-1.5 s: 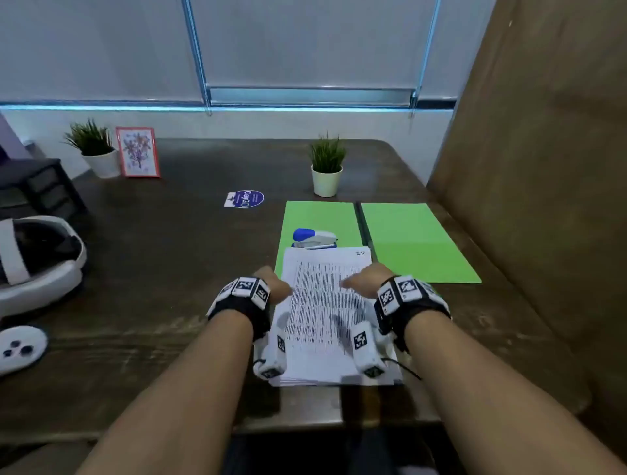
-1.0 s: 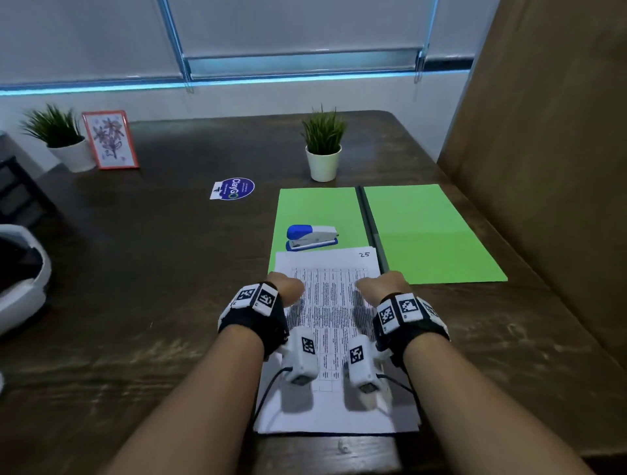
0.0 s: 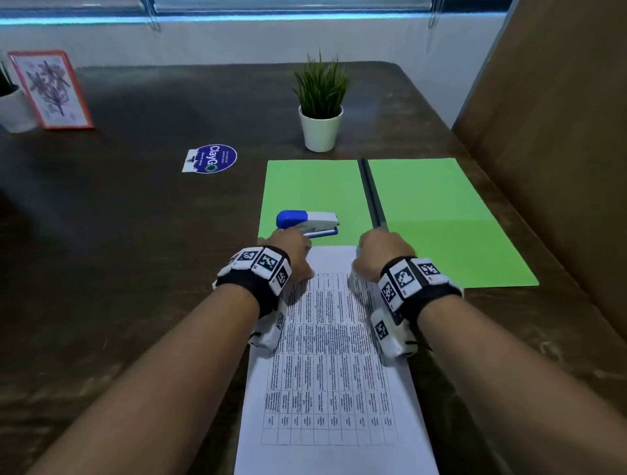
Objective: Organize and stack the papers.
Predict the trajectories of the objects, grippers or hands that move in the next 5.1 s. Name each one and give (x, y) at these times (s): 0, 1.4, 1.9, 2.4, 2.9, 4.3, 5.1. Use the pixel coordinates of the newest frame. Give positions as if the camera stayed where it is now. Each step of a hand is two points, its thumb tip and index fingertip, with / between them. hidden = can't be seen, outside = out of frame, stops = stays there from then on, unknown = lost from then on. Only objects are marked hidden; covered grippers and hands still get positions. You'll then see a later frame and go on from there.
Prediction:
stack of printed white papers: (330, 346) (336, 364) (337, 359) (341, 351) (344, 355) (335, 360) (334, 356)
left hand: (311, 270)/(300, 263) (323, 283)/(305, 273) (340, 272)/(331, 256) (349, 272)/(351, 258) (345, 274)/(349, 260) (342, 285)/(339, 261) (335, 294)/(339, 287)
right hand: (364, 259)/(366, 256) (374, 290)/(388, 289) (374, 280)/(375, 262) (385, 276)/(389, 272) (389, 278)/(387, 281) (385, 301)/(390, 306) (376, 291)/(379, 268)

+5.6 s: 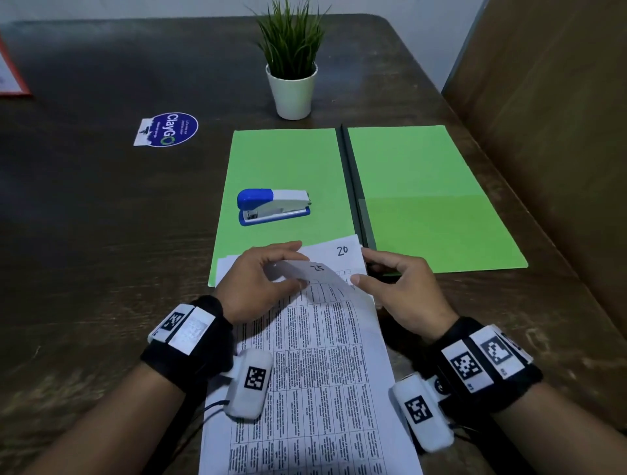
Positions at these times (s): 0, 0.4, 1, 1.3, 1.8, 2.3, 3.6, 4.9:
left hand: (302, 282)/(310, 263) (303, 277)/(304, 252) (302, 277)/(306, 252) (304, 276)/(308, 265) (302, 277)/(308, 268) (301, 278)/(308, 268) (311, 277)/(318, 247) (297, 285)/(307, 277)
right hand: (353, 277)/(355, 248) (355, 275)/(357, 247) (356, 276)/(365, 286) (356, 276)/(349, 258) (350, 279)/(355, 241) (352, 279)/(358, 236) (347, 278)/(349, 239) (350, 274)/(356, 286)

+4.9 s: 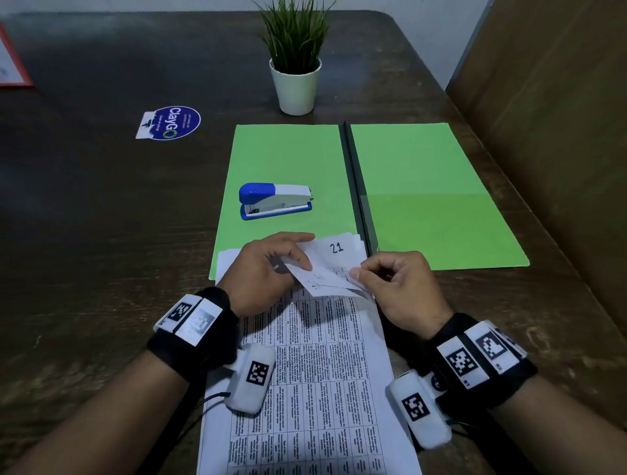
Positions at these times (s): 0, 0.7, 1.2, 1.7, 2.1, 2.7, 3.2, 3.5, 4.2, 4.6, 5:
left hand: (298, 280)/(308, 272) (308, 283)/(316, 273) (311, 285)/(315, 271) (304, 289)/(312, 277) (309, 291)/(309, 278) (307, 293)/(310, 278) (293, 291)/(309, 280) (305, 288)/(316, 272) (305, 292)/(314, 275) (306, 288)/(313, 274) (312, 289)/(316, 274)
right hand: (351, 270)/(357, 282) (353, 266)/(357, 251) (340, 271)/(343, 280) (355, 266)/(360, 243) (358, 253)/(359, 238) (354, 262)/(362, 232) (352, 265)/(350, 265) (350, 267)/(355, 273) (347, 265)/(350, 242) (339, 248)/(337, 218) (349, 240)/(344, 241)

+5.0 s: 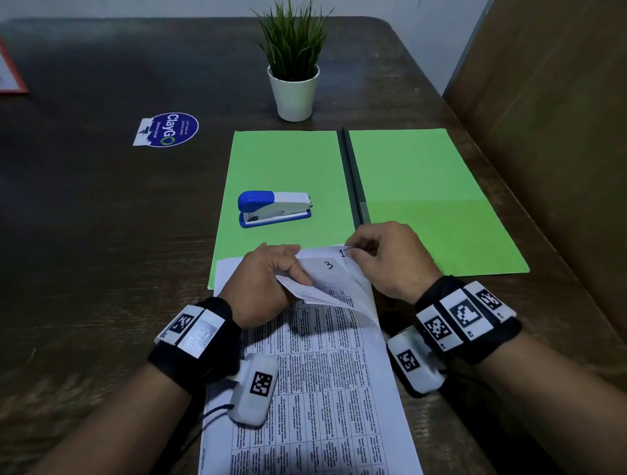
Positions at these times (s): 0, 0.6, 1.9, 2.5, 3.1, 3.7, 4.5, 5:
left hand: (313, 298)/(316, 283) (309, 297)/(316, 285) (315, 298)/(317, 282) (312, 298)/(318, 285) (318, 294)/(322, 284) (314, 292)/(320, 281) (314, 293)/(324, 272) (313, 300)/(319, 290)
right hand: (349, 248)/(344, 249) (346, 257)/(344, 275) (347, 266)/(346, 273) (342, 262)/(343, 242) (339, 250)/(336, 261) (332, 266)/(352, 286) (343, 263)/(343, 241) (346, 260)/(350, 263)

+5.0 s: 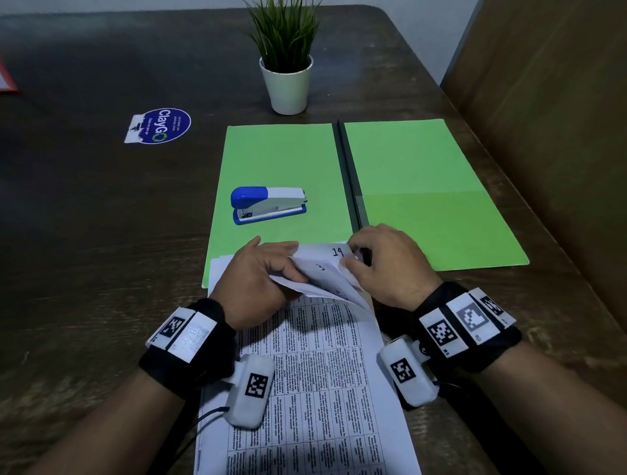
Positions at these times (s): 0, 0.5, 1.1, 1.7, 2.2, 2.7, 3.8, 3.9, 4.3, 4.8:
left hand: (308, 297)/(314, 287) (310, 291)/(308, 281) (300, 293)/(309, 282) (297, 292)/(309, 285) (306, 292)/(310, 280) (310, 294)/(309, 283) (305, 294)/(310, 281) (304, 293)/(311, 278) (308, 292)/(309, 275) (310, 292)/(305, 289)
right hand: (342, 256)/(346, 258) (332, 260)/(354, 286) (336, 264)/(333, 234) (333, 267)/(337, 232) (336, 260)/(337, 248) (328, 273)/(336, 285) (344, 258)/(344, 246) (341, 253)/(347, 256) (338, 255)/(348, 272) (329, 248)/(349, 280)

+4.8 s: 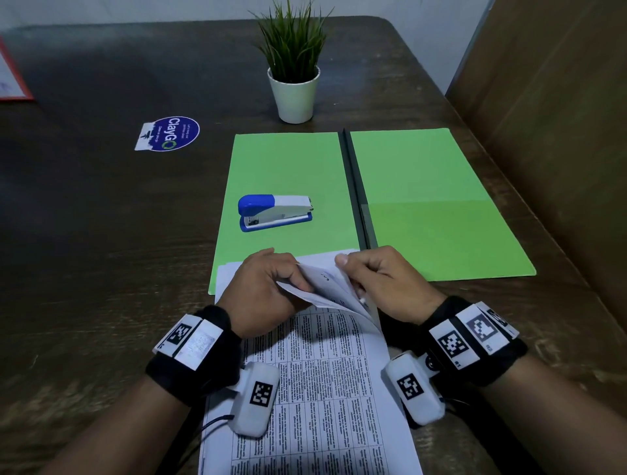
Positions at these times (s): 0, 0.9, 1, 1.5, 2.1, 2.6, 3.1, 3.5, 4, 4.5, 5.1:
left hand: (315, 301)/(311, 297) (309, 299)/(315, 288) (311, 299)/(316, 290) (307, 300)/(311, 297) (317, 299)/(318, 284) (314, 300)/(312, 295) (313, 300)/(311, 298) (315, 298)/(315, 290) (311, 301)/(311, 296) stops
right hand: (335, 257)/(355, 289) (347, 261)/(354, 250) (345, 262)/(350, 248) (340, 269)/(340, 243) (342, 254)/(347, 265) (338, 280)/(349, 299) (340, 272)/(342, 244) (342, 269)/(350, 245) (342, 268)/(349, 246) (342, 265)/(353, 263) (344, 270)/(343, 273)

